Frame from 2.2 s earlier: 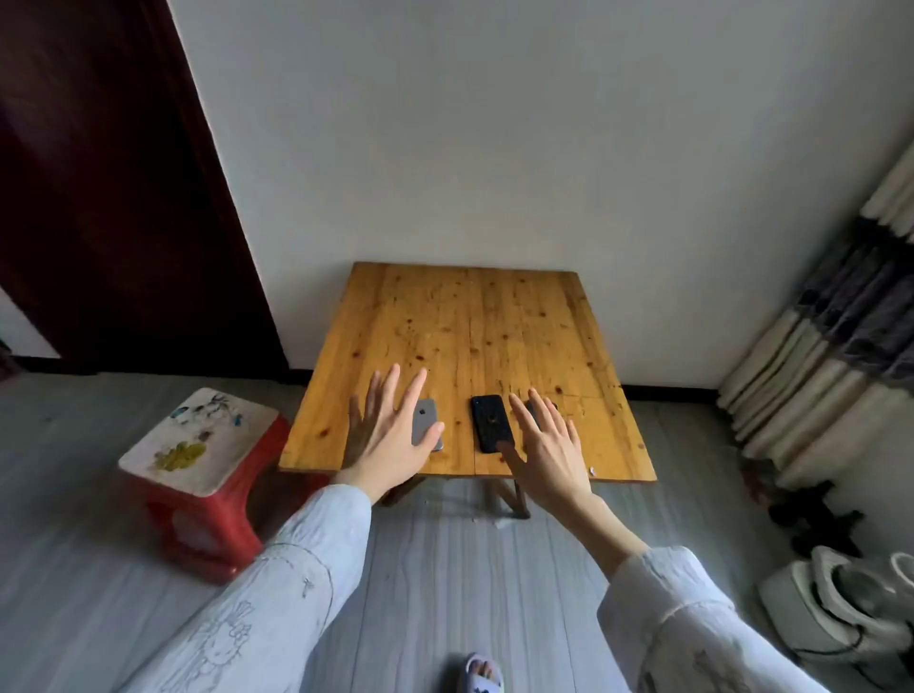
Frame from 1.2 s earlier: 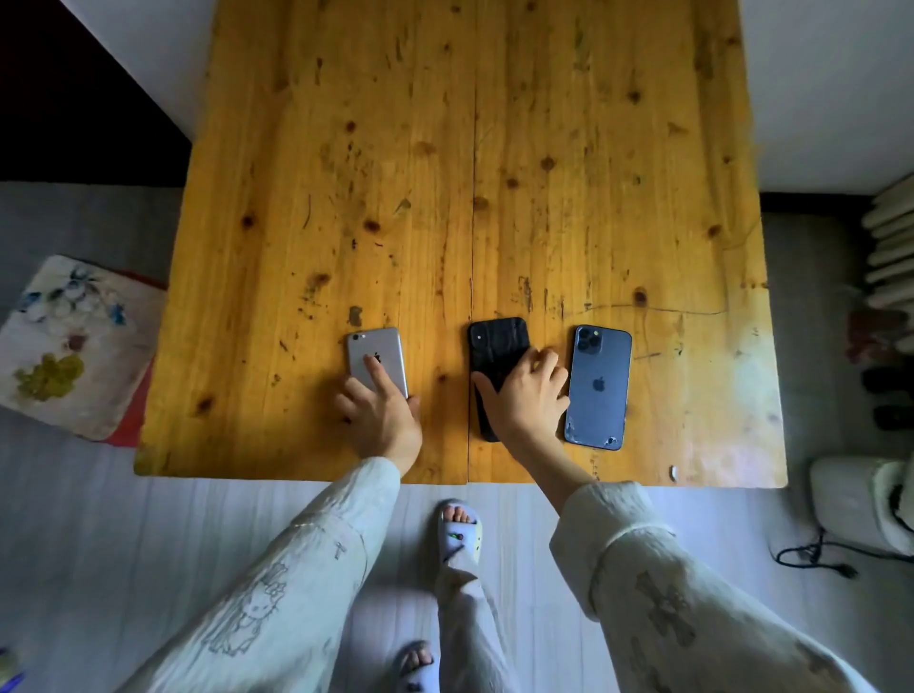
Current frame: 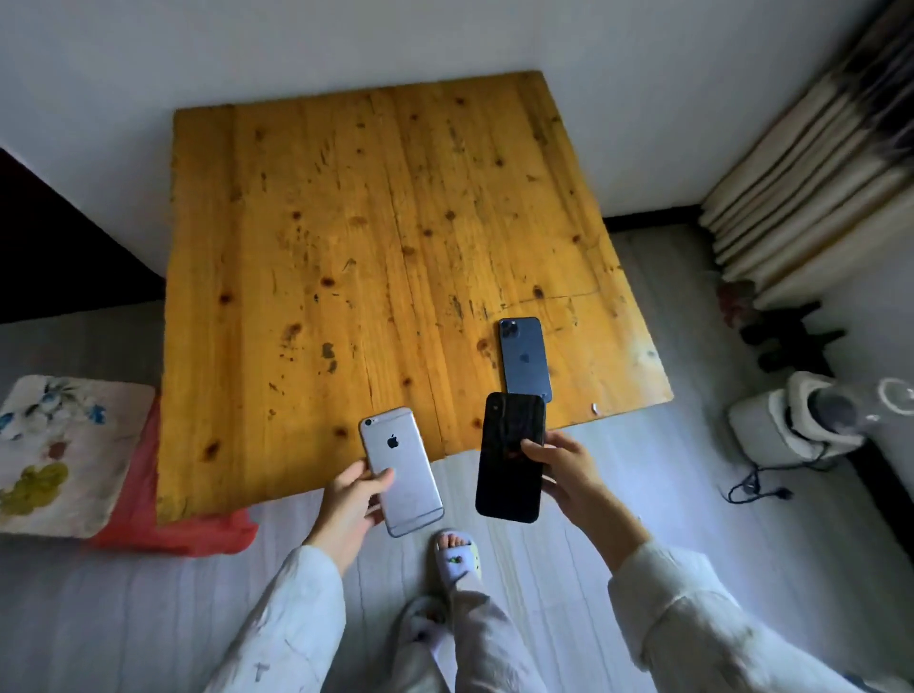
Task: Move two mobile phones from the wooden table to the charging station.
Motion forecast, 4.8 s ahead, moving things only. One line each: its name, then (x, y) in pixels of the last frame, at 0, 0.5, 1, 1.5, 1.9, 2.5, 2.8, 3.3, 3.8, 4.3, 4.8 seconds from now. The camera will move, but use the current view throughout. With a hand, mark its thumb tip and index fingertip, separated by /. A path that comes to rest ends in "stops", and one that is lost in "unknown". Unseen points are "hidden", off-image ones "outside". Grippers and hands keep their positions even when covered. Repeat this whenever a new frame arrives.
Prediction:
silver iPhone: (401, 470) outside outside hidden hidden hidden hidden hidden hidden hidden hidden
black phone with spider case: (511, 456) outside hidden hidden hidden hidden hidden hidden hidden hidden hidden
left hand: (396, 471)/(399, 458) outside/(717, 677) outside unknown
right hand: (520, 448)/(522, 443) outside unknown

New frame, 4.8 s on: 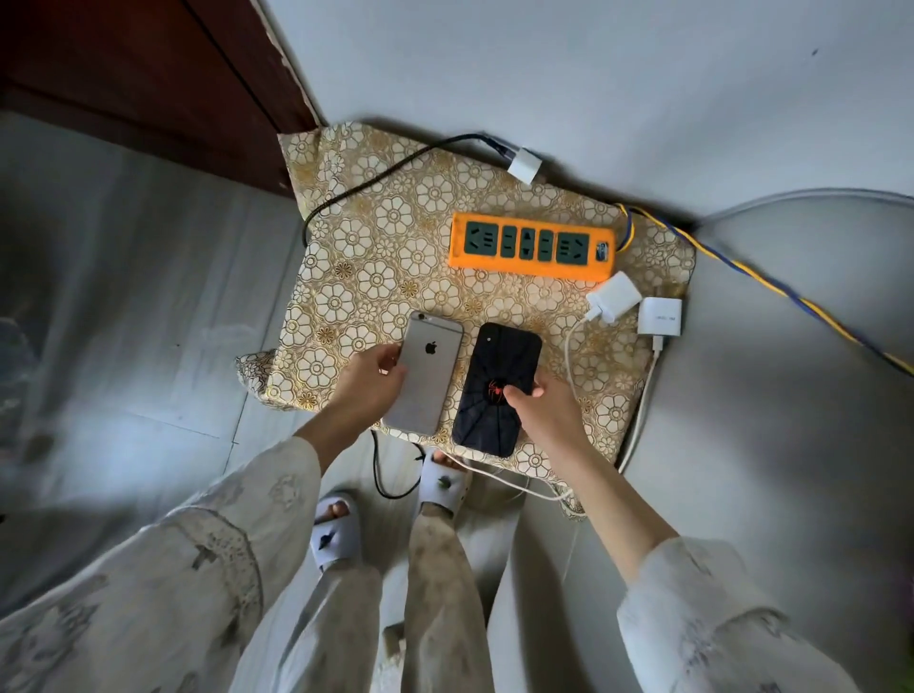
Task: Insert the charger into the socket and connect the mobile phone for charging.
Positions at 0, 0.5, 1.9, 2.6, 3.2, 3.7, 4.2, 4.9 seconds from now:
small white charger: (524, 166) (524, 166) (510, 222) (493, 234) stops
black multi-head charging cable: (364, 181) (364, 181) (411, 208) (386, 232) (383, 235) (379, 237) (369, 232) (284, 279)
left hand: (403, 360)/(405, 341) (402, 343)/(373, 254) (385, 353)/(370, 255) (384, 355)/(369, 254) (384, 352)/(369, 253) (382, 352)/(367, 253) (391, 341)/(371, 259) (203, 411)/(206, 372)
right hand: (508, 383)/(507, 378) (528, 205)/(533, 185) (516, 245)/(512, 200) (490, 257)/(496, 216) (489, 250)/(493, 214) (482, 249)/(488, 216) (466, 272)/(486, 269) (270, 267)/(247, 273)

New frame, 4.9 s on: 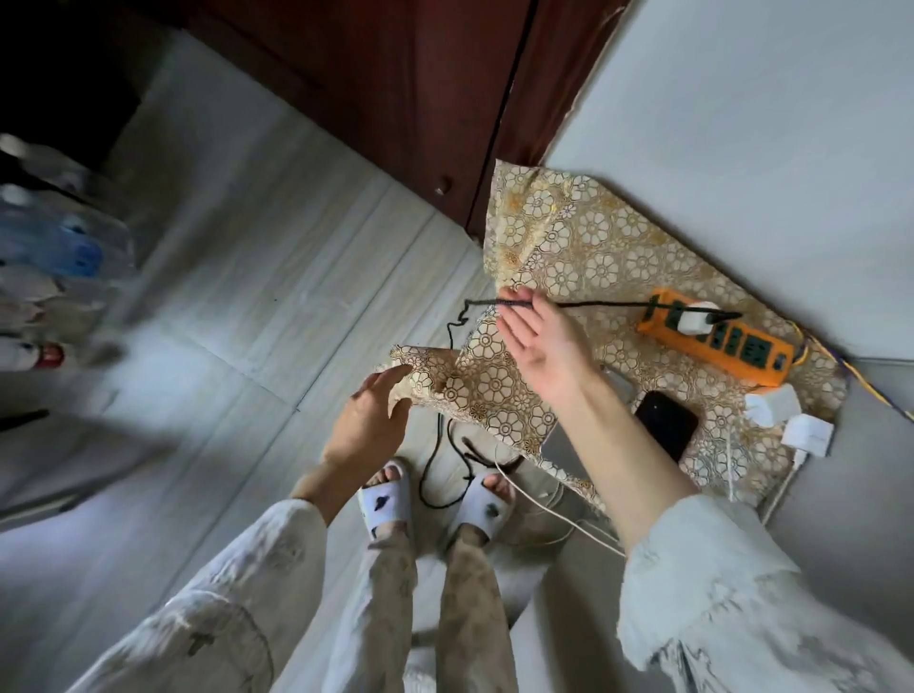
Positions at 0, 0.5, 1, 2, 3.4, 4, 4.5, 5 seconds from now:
black multi-head charging cable: (514, 302) (513, 380) (519, 358) hidden hidden hidden hidden hidden
left hand: (404, 396)/(408, 360) (451, 400)/(454, 391) (552, 418)/(578, 412) unknown
right hand: (528, 293)/(512, 293) (598, 365)/(574, 363) (468, 551)/(491, 443) unknown

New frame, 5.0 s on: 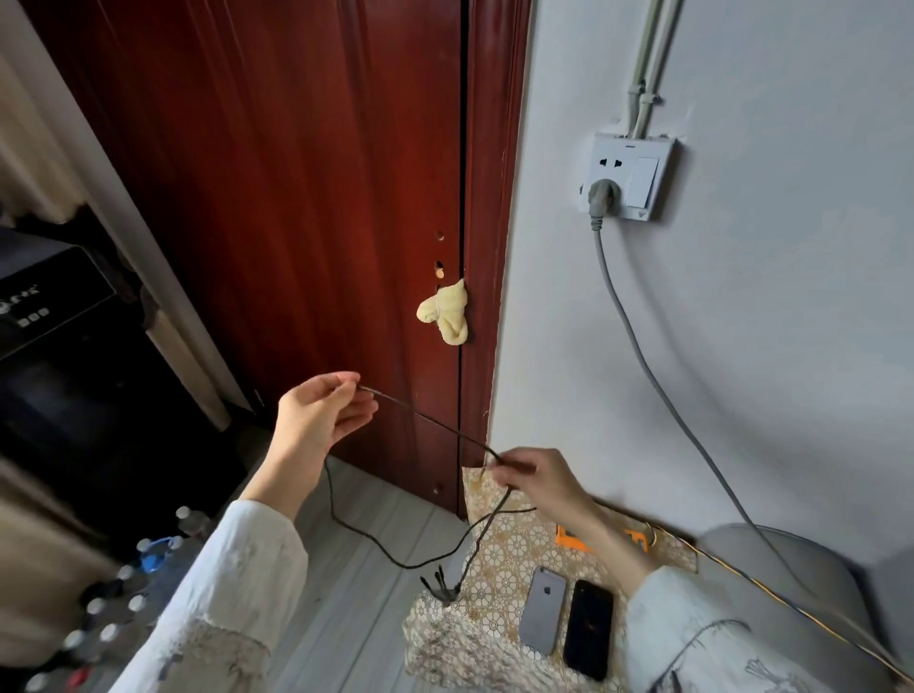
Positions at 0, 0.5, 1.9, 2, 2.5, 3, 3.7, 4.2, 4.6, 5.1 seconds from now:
black multi-head charging cable: (426, 416) (470, 426) (491, 416) (487, 412) (515, 451) (524, 507) (497, 499) (503, 516) (497, 540) (489, 555)
left hand: (352, 384)/(365, 377) (444, 433)/(459, 445) (448, 400)/(463, 415) (426, 385)/(443, 401) (501, 457)/(509, 475) (491, 523)/(498, 540) (493, 442)/(503, 441) (513, 495)/(521, 495) (462, 474)/(453, 448) (489, 564)/(502, 564)
right hand: (491, 470)/(483, 466) (480, 430)/(480, 440) (510, 475)/(505, 481) (525, 481)/(519, 488) (527, 451)/(524, 440) (559, 432)/(552, 439) (497, 510)/(478, 511) (516, 422)/(511, 439) (509, 456)/(510, 467) (526, 530)/(523, 536)

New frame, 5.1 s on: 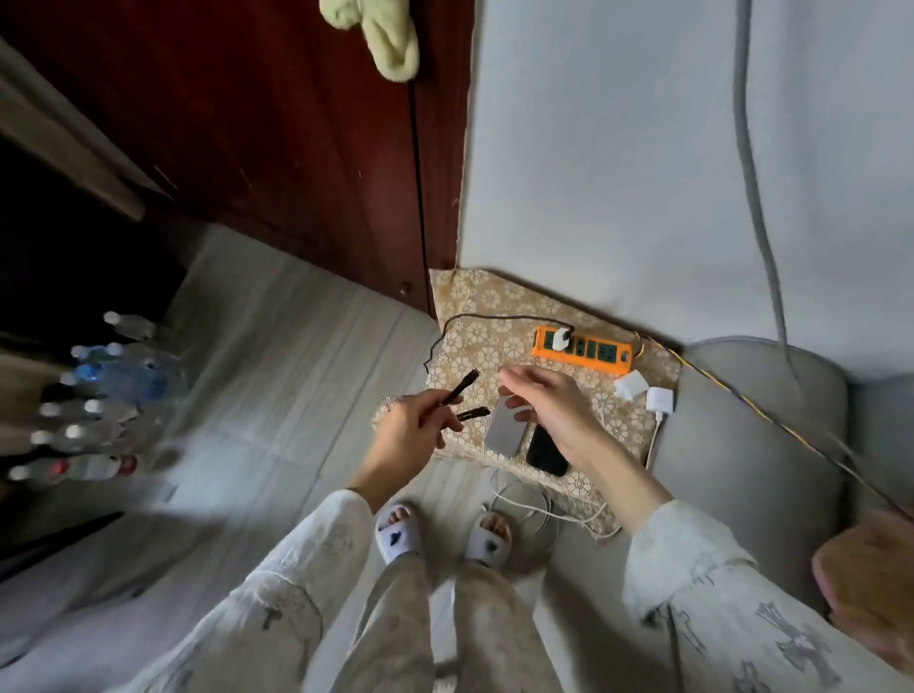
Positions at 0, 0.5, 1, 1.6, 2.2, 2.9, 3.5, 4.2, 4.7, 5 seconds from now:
silver iPhone: (507, 424) (510, 416) (496, 415) (474, 410) (469, 408) (456, 402) (456, 388) stops
black multi-head charging cable: (446, 400) (417, 461) (423, 463) (433, 453) (434, 457) (434, 458) (441, 465) (424, 454) stops
left hand: (445, 410)/(462, 409) (420, 458)/(428, 459) (432, 449)/(436, 450) (439, 439)/(448, 428) (437, 440)/(441, 443) (438, 447)/(442, 438) (406, 446)/(423, 402) (468, 442)/(479, 403) (518, 435)/(525, 380) (514, 437)/(525, 380)
right hand: (496, 373)/(491, 379) (490, 411)/(520, 428) (472, 411)/(494, 420) (456, 399)/(467, 412) (447, 404)/(459, 413) (434, 400)/(448, 407) (429, 394)/(484, 377) (558, 404)/(569, 404) (641, 396)/(637, 371) (631, 398)/(613, 380)

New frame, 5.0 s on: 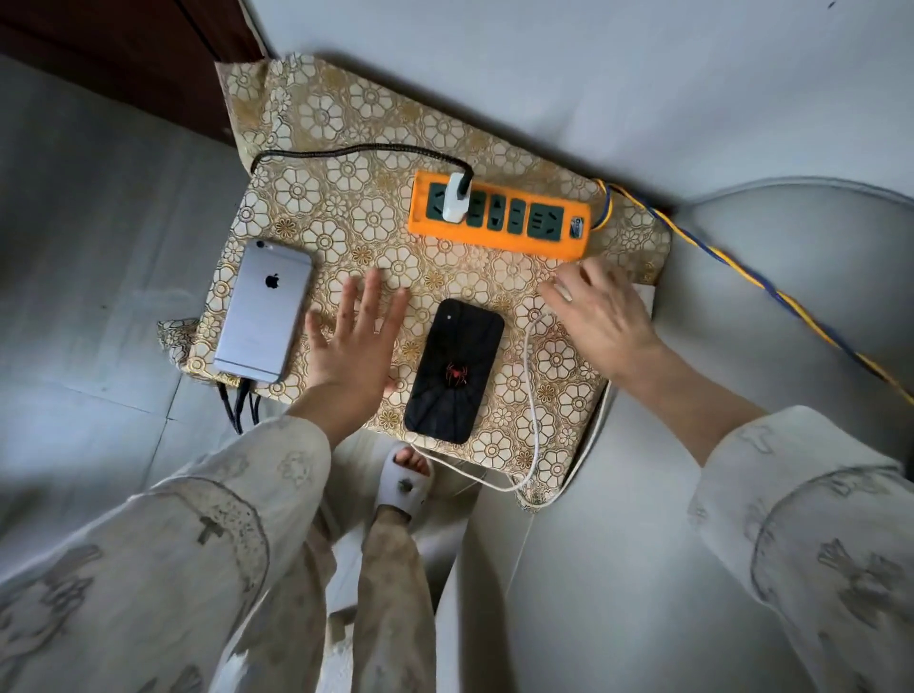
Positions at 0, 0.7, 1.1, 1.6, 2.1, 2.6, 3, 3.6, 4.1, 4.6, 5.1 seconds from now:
white charger with orange marking: (572, 267) (570, 227) (524, 192) (526, 198) (509, 196) (499, 196) (503, 203) stops
white charging cable: (533, 414) (586, 374) (560, 339) (571, 330) (562, 328) (562, 314) (551, 338) (497, 474) outside hidden hidden
left hand: (387, 379)/(398, 280) (383, 382)/(395, 282) (368, 375)/(394, 279) (379, 377)/(392, 279) (376, 376)/(392, 278) (376, 372)/(391, 275) (374, 370)/(393, 277) (385, 406)/(402, 362) (313, 648)/(338, 627) unknown
right hand: (585, 302)/(556, 269) (563, 259)/(578, 208) (524, 227)/(528, 165) (532, 231)/(530, 167) (508, 223)/(510, 176) (499, 223)/(501, 173) (528, 259)/(543, 240) (487, 471)/(473, 480) (507, 575)/(464, 580) outside unknown

